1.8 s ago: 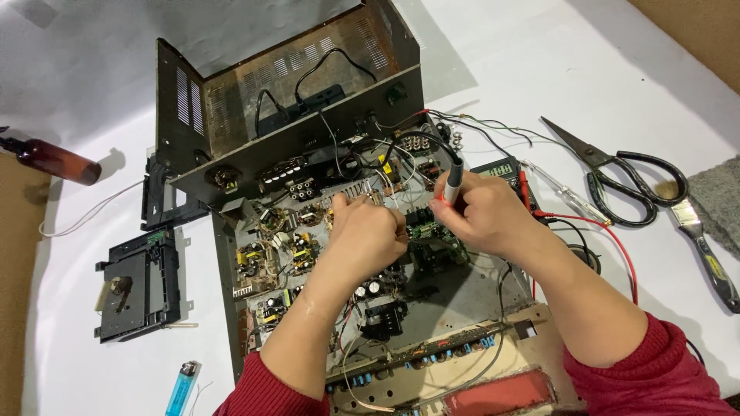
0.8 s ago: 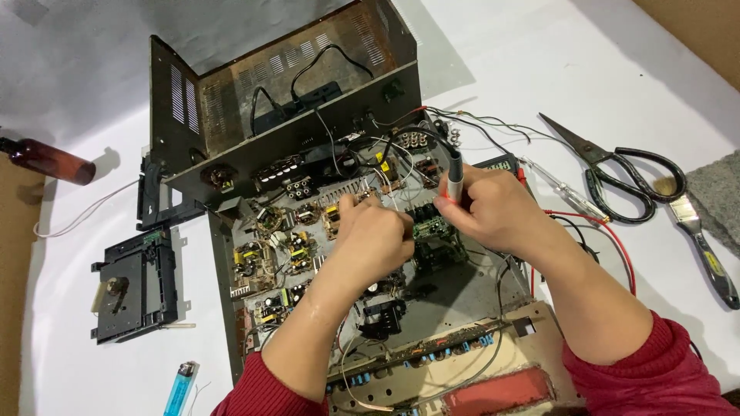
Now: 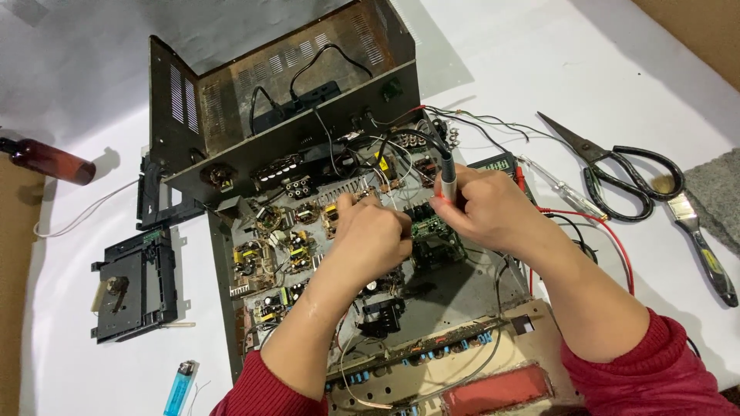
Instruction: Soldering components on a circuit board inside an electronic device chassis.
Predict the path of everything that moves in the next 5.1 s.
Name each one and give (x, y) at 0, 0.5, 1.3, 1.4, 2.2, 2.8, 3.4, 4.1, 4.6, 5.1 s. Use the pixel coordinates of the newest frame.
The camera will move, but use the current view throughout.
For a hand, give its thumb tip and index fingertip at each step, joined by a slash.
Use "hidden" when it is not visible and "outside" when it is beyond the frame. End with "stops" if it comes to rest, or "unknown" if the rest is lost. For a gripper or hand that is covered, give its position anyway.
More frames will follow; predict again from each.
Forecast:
grey and white soldering iron: (449, 188) (446, 188) (469, 182) (501, 168) (446, 216) (436, 230) (439, 224) (480, 210) (482, 211) (474, 207)
left hand: (407, 238)/(402, 246) (410, 243)/(403, 245) (395, 240)/(389, 245) (396, 251)/(390, 256) (393, 263)/(386, 258) (400, 262)/(388, 257) (396, 264)/(386, 258) (382, 255)/(378, 263) (383, 253)/(375, 265) (377, 247)/(372, 259)
right hand: (427, 197)/(458, 214) (426, 198)/(457, 214) (442, 194)/(455, 203) (460, 187)/(466, 191) (426, 222)/(422, 223) (423, 240)/(416, 240) (423, 236)/(420, 234) (452, 239)/(461, 233) (457, 238)/(462, 230) (446, 228)/(451, 226)

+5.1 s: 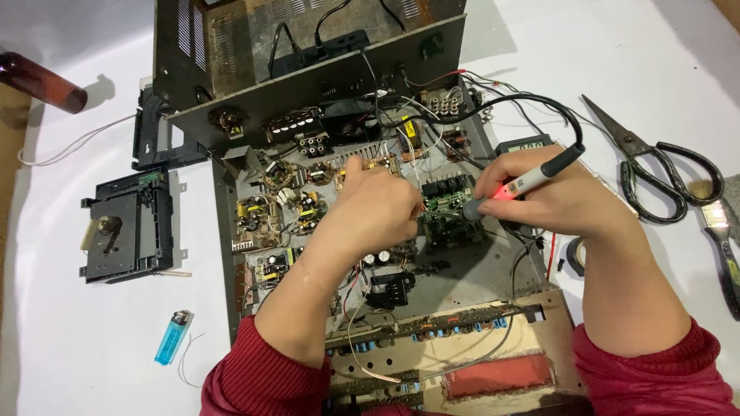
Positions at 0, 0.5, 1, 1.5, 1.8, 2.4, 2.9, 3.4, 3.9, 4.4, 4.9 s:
grey and white soldering iron: (515, 188) (513, 188) (512, 187) (508, 189) (508, 189) (501, 191) (496, 195) (496, 194) (497, 194) (491, 199) (496, 196)
right hand: (480, 206)/(485, 205) (477, 207)/(482, 206) (478, 205)/(486, 206) (475, 206)/(483, 206) (476, 207)/(481, 207) (463, 199)/(474, 205) (462, 202)/(467, 204) (463, 203)/(467, 204) (462, 205)/(471, 206) (458, 207)/(466, 211) (462, 204)/(471, 207)

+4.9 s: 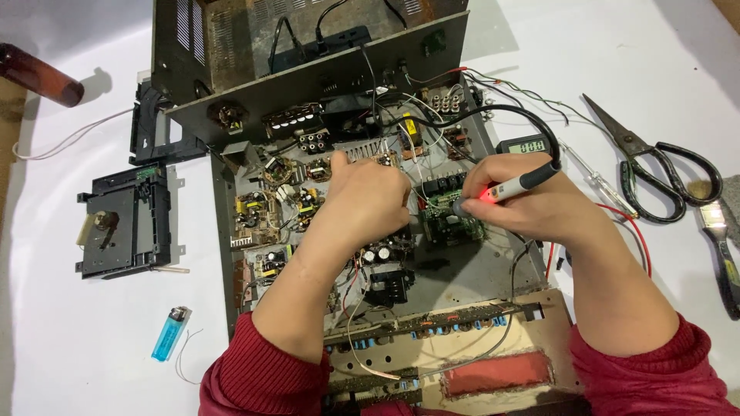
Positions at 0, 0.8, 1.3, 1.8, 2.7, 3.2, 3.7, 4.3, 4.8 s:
grey and white soldering iron: (497, 193) (495, 191) (497, 194) (488, 195) (487, 192) (486, 193) (486, 194) (570, 169) (489, 154)
left hand: (400, 216)/(396, 213) (403, 215)/(396, 212) (394, 204)/(389, 209) (395, 202)/(394, 202) (400, 208)/(393, 203) (397, 205)/(393, 204) (398, 210)/(395, 205) (376, 180)/(379, 196) (353, 115)/(358, 128)
right hand: (463, 201)/(472, 204) (462, 198)/(468, 200) (455, 200)/(470, 204) (449, 200)/(464, 204) (450, 200)/(463, 203) (450, 199)/(463, 201) (451, 200)/(465, 202) (525, 176)/(532, 177) (471, 180)/(476, 174)

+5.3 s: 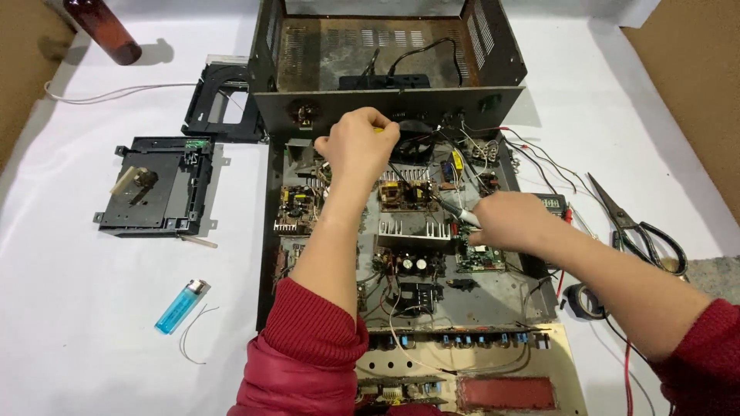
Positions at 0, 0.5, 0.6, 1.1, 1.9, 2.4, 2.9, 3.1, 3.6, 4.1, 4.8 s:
grey and white soldering iron: (480, 222) (529, 212) (532, 213) (521, 214) (588, 134) (561, 172) (533, 188) (521, 193) (511, 197) stops
small yellow-handled tool: (378, 129) (382, 133) (382, 135) (383, 134) (394, 139) (406, 164) (409, 178) stops
left hand: (391, 132)/(393, 137) (394, 133)/(398, 140) (394, 134)/(398, 141) (395, 134)/(399, 140) (417, 137)/(415, 148) (431, 168)/(426, 173) (433, 179)/(429, 186) (431, 180)/(431, 181) stops
right hand: (473, 243)/(495, 233) (512, 220)/(532, 220) (512, 219)/(533, 218) (502, 222)/(516, 220) (574, 110)/(566, 134) (536, 169)/(552, 165) (505, 187)/(518, 185) (492, 194)/(504, 190) (481, 197)/(492, 191) stops

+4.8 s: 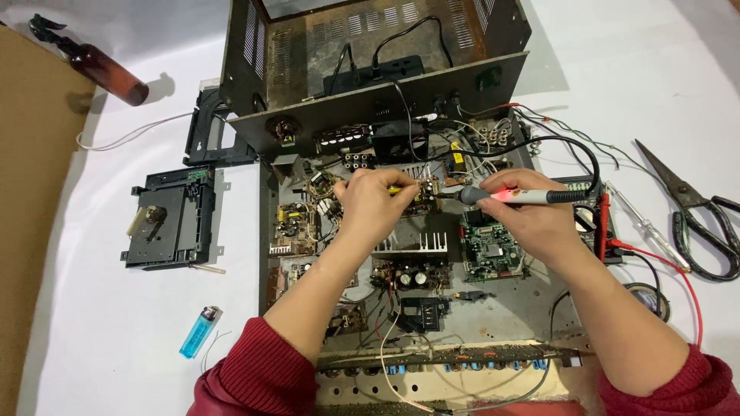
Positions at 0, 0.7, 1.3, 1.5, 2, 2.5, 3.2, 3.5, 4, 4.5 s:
grey and white soldering iron: (509, 196) (514, 205) (508, 207) (507, 207) (505, 209) (504, 211) (504, 212) (504, 213) (502, 216) (499, 217)
left hand: (414, 187)/(415, 184) (413, 199)/(413, 196) stops
right hand: (476, 201)/(487, 192) (478, 207)/(489, 203) (475, 210)/(483, 207) (473, 211)/(482, 208) (474, 211)/(482, 208) (473, 212)/(480, 208) (474, 211)/(482, 209) (474, 213)/(482, 210) (469, 217)/(476, 214) (467, 218)/(475, 215)

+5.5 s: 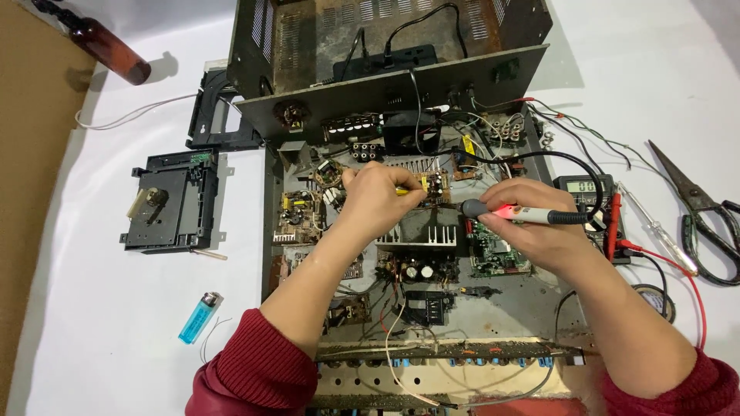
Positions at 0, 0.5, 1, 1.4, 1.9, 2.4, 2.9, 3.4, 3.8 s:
grey and white soldering iron: (512, 213) (513, 213) (513, 213) (510, 220) (508, 223) (494, 227) (485, 230) stops
small yellow-handled tool: (402, 191) (401, 190) (399, 187) (379, 190) hidden hidden hidden hidden hidden
left hand: (419, 192)/(421, 194) (420, 192)/(420, 193) (416, 191)/(417, 190) (397, 199)/(401, 193) (393, 199)/(394, 204) (381, 195)/(382, 203) (376, 196)/(378, 203) stops
right hand: (480, 211)/(488, 209) (480, 212)/(488, 209) (480, 212)/(488, 210) (474, 222)/(477, 215) (477, 227)/(479, 219) (467, 232)/(465, 223) (466, 237)/(455, 225) stops

